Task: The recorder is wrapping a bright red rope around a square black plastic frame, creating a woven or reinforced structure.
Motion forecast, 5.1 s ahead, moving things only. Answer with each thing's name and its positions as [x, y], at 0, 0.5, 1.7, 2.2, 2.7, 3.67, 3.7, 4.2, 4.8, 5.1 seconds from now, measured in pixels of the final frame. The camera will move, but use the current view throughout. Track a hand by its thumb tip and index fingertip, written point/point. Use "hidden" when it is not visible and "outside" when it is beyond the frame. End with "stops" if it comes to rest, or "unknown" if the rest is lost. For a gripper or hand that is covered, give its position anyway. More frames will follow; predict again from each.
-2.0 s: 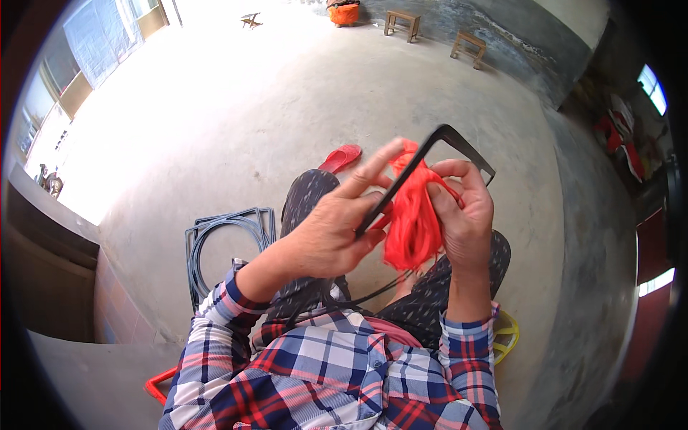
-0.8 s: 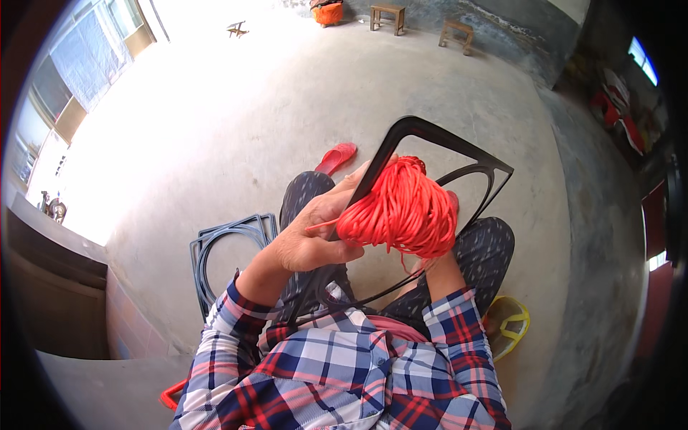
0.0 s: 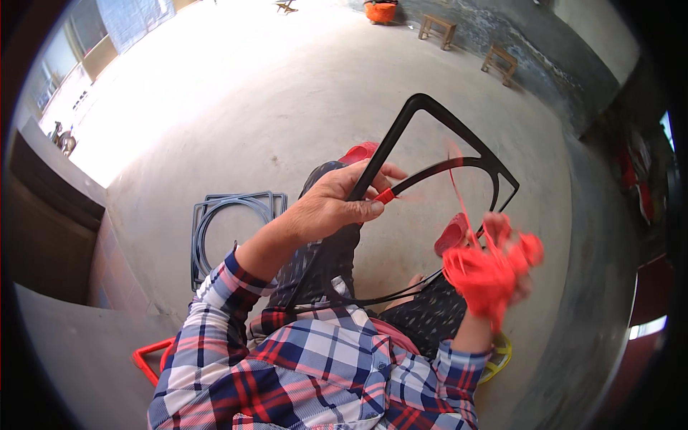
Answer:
square black plastic frame with inner ring: [406, 213] [379, 203] [423, 226] [388, 202] [406, 215] [413, 217] [413, 216] [401, 210] [426, 238] [428, 234]
bright red rope bundle: [490, 271] [534, 330] [454, 188] [518, 378] [472, 252] [472, 255] [485, 273] [489, 253] [437, 238] [464, 185]
left hand: [385, 209]/[388, 197] [356, 184]/[362, 160] [406, 243]/[409, 223] [363, 191]/[373, 168] [380, 214]/[390, 203] [396, 226]/[407, 205] [394, 221]/[403, 203] [383, 212]/[390, 194] [405, 255]/[451, 208] [407, 259]/[432, 229]
right hand: [520, 263]/[516, 230] [560, 309]/[541, 305] [485, 202]/[475, 184] [559, 361]/[529, 355] [497, 256]/[493, 216] [513, 244]/[496, 219] [524, 258]/[505, 226] [519, 256]/[508, 233] [474, 215]/[454, 200] [486, 188]/[468, 171]

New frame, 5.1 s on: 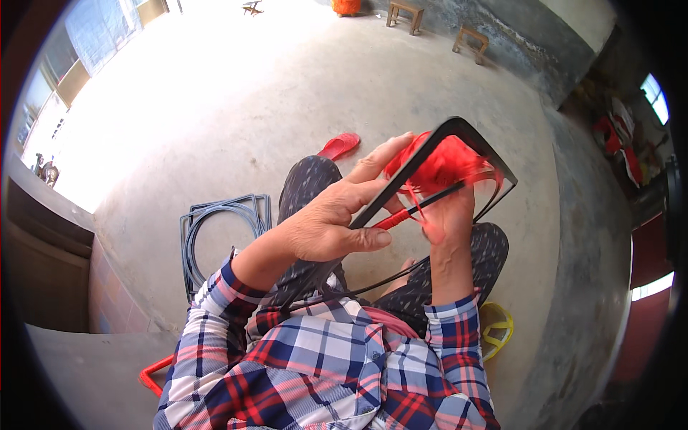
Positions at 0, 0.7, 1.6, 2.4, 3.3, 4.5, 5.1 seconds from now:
square black plastic frame with inner ring: [406, 217] [378, 196] [401, 213] [402, 211] [383, 198] [398, 208] [330, 185]
bright red rope bundle: [443, 164] [482, 289] [429, 198] [440, 207] [510, 190] [428, 179] [544, 356]
left hand: [387, 246]/[410, 212] [350, 192]/[357, 161] [373, 215]/[392, 192] [380, 229]/[387, 202] [335, 203]/[351, 172] [368, 229]/[382, 201] [288, 177]/[301, 151]
right hand: [466, 165]/[446, 149] [523, 263]/[490, 254] [438, 197]/[438, 151] [474, 201]/[460, 183] [544, 209]/[530, 185] [459, 188]/[451, 179] [581, 341]/[564, 350]

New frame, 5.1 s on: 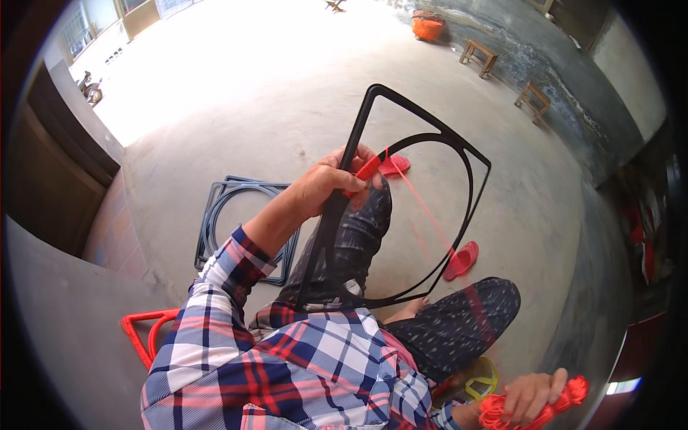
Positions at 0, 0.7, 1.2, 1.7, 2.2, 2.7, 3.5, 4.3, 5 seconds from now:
square black plastic frame with inner ring: [393, 204] [406, 211] [393, 200] [424, 238] [433, 252] [468, 244] [403, 203] [454, 237] [461, 230]
bright red rope bundle: [532, 405] [542, 382] [537, 349] [488, 289] [476, 241] [459, 250] [560, 361] [438, 240] [489, 273]
left hand: [358, 185]/[374, 164] [361, 193]/[379, 166] [367, 148]/[378, 172] [452, 185]/[454, 214] [473, 208]/[469, 228] [456, 224]/[456, 240] [372, 172]/[381, 171] [434, 194]/[450, 212] [424, 178]/[445, 216]
right hand: [566, 399]/[550, 403] [565, 367]/[553, 357] [558, 332]/[545, 326] [512, 289]/[515, 241] [524, 249]/[504, 215] [504, 207]/[452, 184] [591, 329]/[582, 334] [472, 218]/[470, 206] [518, 259]/[511, 239]

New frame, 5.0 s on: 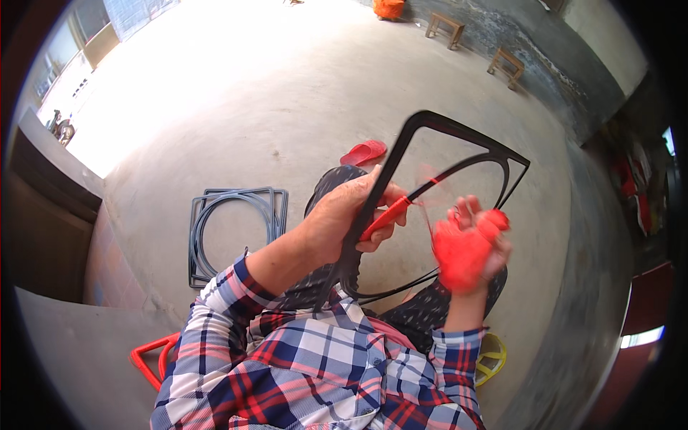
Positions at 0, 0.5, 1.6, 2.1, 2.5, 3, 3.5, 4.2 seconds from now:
square black plastic frame with inner ring: [423, 213] [370, 195] [446, 255] [418, 210] [388, 200] [421, 222] [445, 255] [382, 197]
bright red rope bundle: [469, 249] [550, 346] [430, 273] [497, 284] [540, 355] [438, 249] [447, 259] [554, 346]
left hand: [374, 165]/[404, 200] [340, 166]/[350, 152] [413, 228]/[433, 210] [377, 168]/[395, 193] [365, 176]/[371, 160] [395, 174]/[412, 197] [425, 204]/[447, 216] [360, 164]/[366, 162]
right hand: [498, 231]/[487, 212] [582, 315]/[570, 317] [475, 227]/[410, 201] [536, 272]/[522, 265] [576, 327]/[566, 330] [459, 231]/[465, 187] [482, 218]/[435, 183] [582, 317]/[572, 324]

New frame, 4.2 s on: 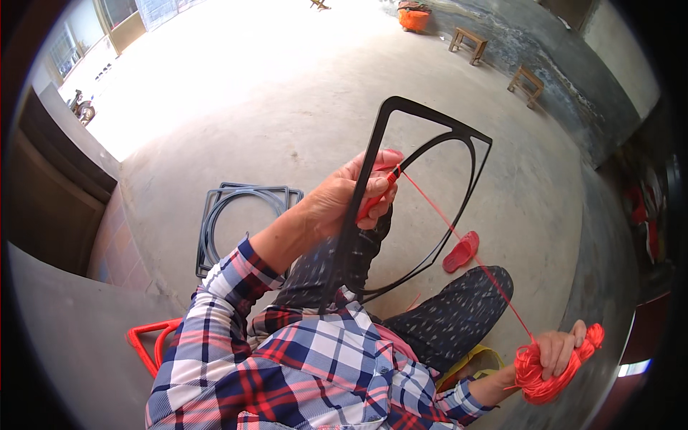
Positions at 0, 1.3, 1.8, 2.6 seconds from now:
square black plastic frame with inner ring: [405, 205] [466, 260] [410, 206] [410, 210]
bright red rope bundle: [557, 364] [485, 226] [553, 363] [508, 289]
left hand: [387, 171]/[392, 169] [438, 207]/[453, 256] [384, 174]/[391, 176] [392, 177]/[403, 170]
right hand: [586, 337]/[576, 344] [473, 222]/[482, 204] [584, 343]/[574, 344] [529, 290]/[525, 260]

